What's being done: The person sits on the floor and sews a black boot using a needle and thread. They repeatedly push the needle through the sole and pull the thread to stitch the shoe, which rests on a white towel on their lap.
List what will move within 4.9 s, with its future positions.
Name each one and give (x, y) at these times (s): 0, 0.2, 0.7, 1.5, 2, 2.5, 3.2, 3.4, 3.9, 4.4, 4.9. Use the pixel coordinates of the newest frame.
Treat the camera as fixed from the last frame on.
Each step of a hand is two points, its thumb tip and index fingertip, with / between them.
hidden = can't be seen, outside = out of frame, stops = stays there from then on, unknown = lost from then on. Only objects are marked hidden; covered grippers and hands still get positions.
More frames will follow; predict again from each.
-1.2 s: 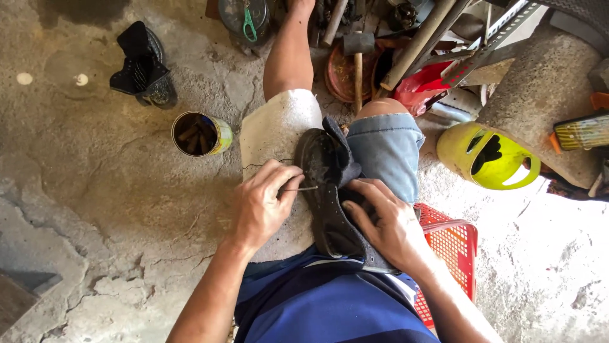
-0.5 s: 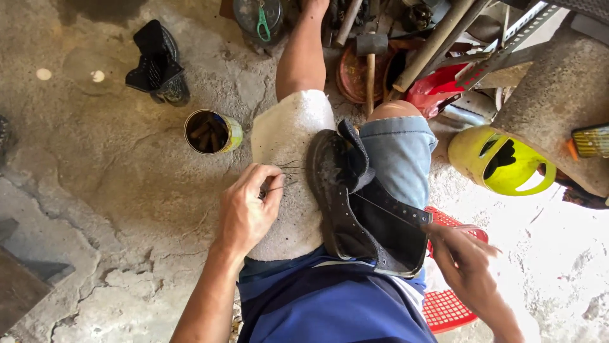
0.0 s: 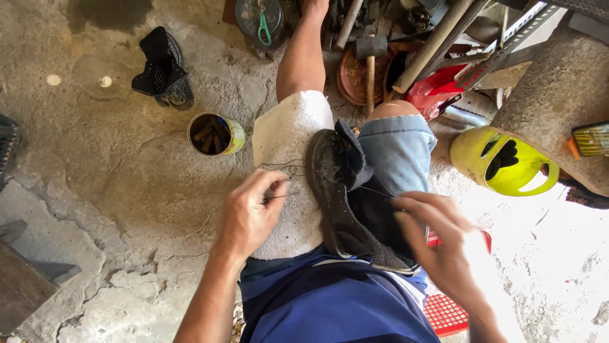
black boot: (354, 205) (348, 201) (351, 203) (347, 201) (351, 202) (351, 202) (347, 201) (346, 199) (352, 199) (353, 196) (349, 194)
stitching needle (awl): (276, 196) (300, 195) (286, 196) (262, 198) (221, 196) (304, 198) (318, 205) (293, 193) (311, 189) (318, 181) hidden
black sewing thread: (290, 167) (290, 164) (290, 162) (281, 174) (284, 170) (274, 173) (266, 179) stops
left hand: (287, 187)/(285, 180) (303, 185)/(304, 175) (285, 207)/(267, 232) (243, 194)/(247, 199) (216, 202)/(206, 186) (305, 185)/(310, 178) (310, 183)/(312, 180) (302, 192)/(298, 165) (298, 213)/(310, 191) (300, 202)/(319, 180) (293, 196)/(318, 172)
right hand: (400, 217)/(396, 202) (362, 214)/(370, 184) (389, 211)/(408, 237) (361, 213)/(370, 186) (436, 224)/(435, 241) (373, 197)/(369, 191) (365, 227)/(352, 213) (367, 205)/(347, 200) (338, 193)/(344, 192) (343, 195)/(345, 186) (341, 192)/(338, 187)

